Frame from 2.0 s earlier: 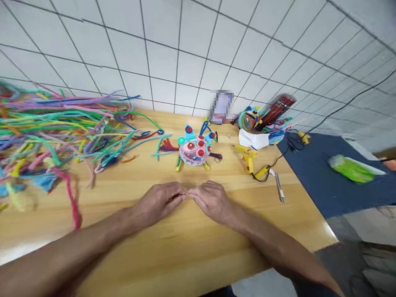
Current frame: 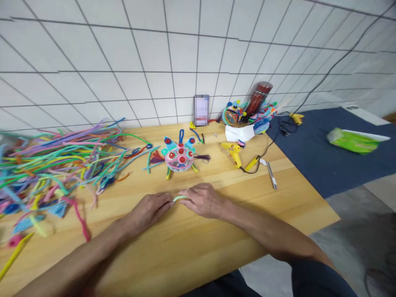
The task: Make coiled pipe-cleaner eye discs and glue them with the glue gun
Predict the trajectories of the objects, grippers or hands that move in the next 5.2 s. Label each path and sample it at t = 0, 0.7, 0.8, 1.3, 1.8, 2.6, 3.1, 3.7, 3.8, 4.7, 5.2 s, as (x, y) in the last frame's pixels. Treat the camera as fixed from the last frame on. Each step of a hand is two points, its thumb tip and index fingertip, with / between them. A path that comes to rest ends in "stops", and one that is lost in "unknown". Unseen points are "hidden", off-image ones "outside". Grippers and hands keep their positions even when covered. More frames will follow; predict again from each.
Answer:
left hand: (172, 202)/(171, 209) (173, 204)/(173, 208) (173, 205)/(174, 207) (169, 199)/(170, 203) (161, 189)/(161, 195) (166, 195)/(165, 200) (174, 197)/(173, 200) (175, 202)/(174, 205) (174, 200)/(172, 203) (167, 196)/(165, 200) (173, 204)/(171, 209)
right hand: (179, 200)/(180, 197) (178, 204)/(177, 203) (179, 203)/(178, 205) (180, 199)/(177, 201) (181, 195)/(180, 198) (198, 193)/(198, 187) (179, 194)/(180, 199) (180, 200)/(179, 202) (181, 199)/(179, 199) (181, 200)/(180, 202) (179, 202)/(179, 204)

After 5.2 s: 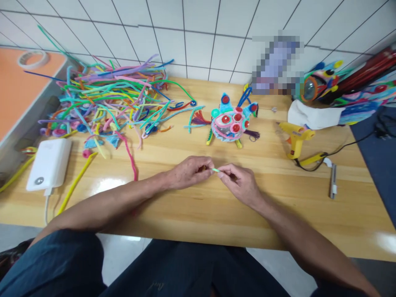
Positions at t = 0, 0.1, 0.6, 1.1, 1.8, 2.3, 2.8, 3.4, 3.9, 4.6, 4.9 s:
light green pipe cleaner: (216, 170) (218, 169) (218, 171) (218, 173) (217, 175) (216, 176) (215, 176) (215, 176) (217, 169) (220, 163) (222, 162)
left hand: (216, 172)/(210, 176) (215, 170)/(210, 174) (215, 170)/(210, 175) (215, 174)/(208, 178) (212, 176)/(208, 178) (212, 177)/(208, 180) (213, 179)/(207, 182) (213, 177)/(211, 179) (215, 170)/(210, 173) (214, 161)/(208, 166) (215, 158)/(207, 163)
right hand: (219, 172)/(218, 174) (220, 172)/(219, 175) (220, 173)/(223, 180) (222, 173)/(224, 181) (221, 174)/(224, 182) (221, 174)/(224, 183) (219, 175)/(219, 181) (218, 175)/(218, 181) (220, 171)/(220, 177) (222, 169)/(220, 175) (225, 167)/(219, 171)

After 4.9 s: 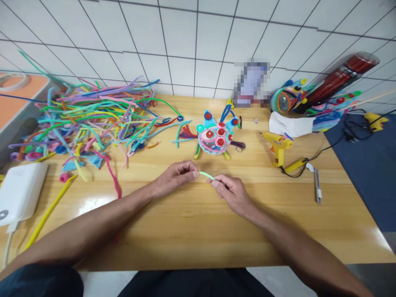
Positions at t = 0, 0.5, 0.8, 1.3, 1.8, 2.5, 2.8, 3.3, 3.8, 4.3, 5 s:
light green pipe cleaner: (209, 176) (210, 175) (209, 174) (209, 176) (209, 175) (200, 174) (202, 174) (201, 175) (205, 176) (203, 175) (205, 188)
right hand: (213, 181)/(208, 185) (216, 179)/(209, 184) (215, 179)/(210, 185) (214, 180)/(210, 184) (214, 180)/(211, 180) (204, 173)/(202, 176) (208, 174)/(207, 179) (205, 174)/(204, 179) (204, 172)/(204, 177) (204, 174)/(204, 178) (200, 174)/(202, 178)

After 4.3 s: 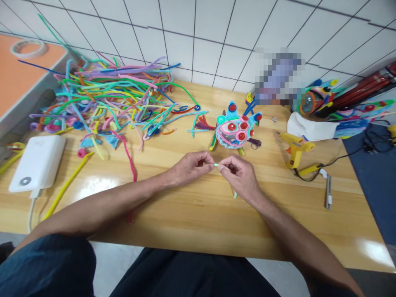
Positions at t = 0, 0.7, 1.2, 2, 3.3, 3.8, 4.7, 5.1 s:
light green pipe cleaner: (219, 167) (222, 180) (229, 183) (226, 183) (213, 185) (217, 183) (215, 183) (231, 190)
right hand: (220, 166)/(220, 170) (218, 165)/(218, 170) (217, 171)/(219, 175) (218, 168)/(221, 173) (213, 168)/(219, 176) (214, 169)/(219, 175) (213, 168)/(218, 175) (217, 170)/(223, 178)

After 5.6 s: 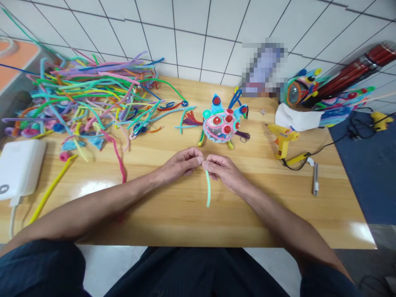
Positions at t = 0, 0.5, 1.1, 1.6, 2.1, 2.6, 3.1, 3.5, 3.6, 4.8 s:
light green pipe cleaner: (209, 182) (202, 177) (214, 177) (203, 178) (219, 180) (208, 176) (208, 178) (218, 177) (218, 177) (212, 179)
left hand: (206, 159)/(201, 163) (204, 159)/(199, 163) (202, 159)/(202, 164) (203, 160)/(199, 162) (204, 165)/(199, 165) (204, 157)/(200, 164) (205, 163)/(199, 164) (207, 167)/(202, 165) (207, 168)/(201, 167) (207, 165)/(202, 165)

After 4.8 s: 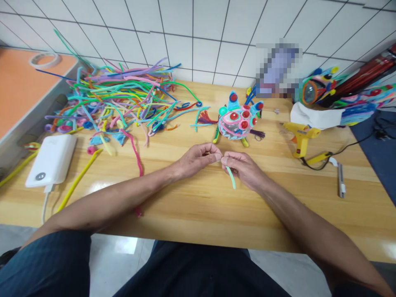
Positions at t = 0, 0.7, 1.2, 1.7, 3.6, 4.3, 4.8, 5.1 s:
light green pipe cleaner: (230, 172) (226, 171) (229, 168) (223, 167) (186, 108) (228, 155) (226, 158) (226, 159)
long crimped hot-pink pipe cleaner: (139, 161) (139, 161) (139, 161) (139, 161) (158, 160) (157, 139) stops
left hand: (227, 157)/(219, 159) (225, 157)/(217, 158) (223, 155)/(219, 155) (222, 149)/(215, 158) (174, 98)/(164, 115) (231, 153)/(223, 155) (225, 157)/(220, 161) (226, 153)/(219, 156)
right hand: (219, 160)/(224, 168) (219, 159)/(222, 168) (221, 161)/(226, 167) (218, 158)/(219, 166) (153, 138)/(154, 141) (231, 153)/(230, 158) (228, 158)/(229, 163) (225, 157)/(225, 161)

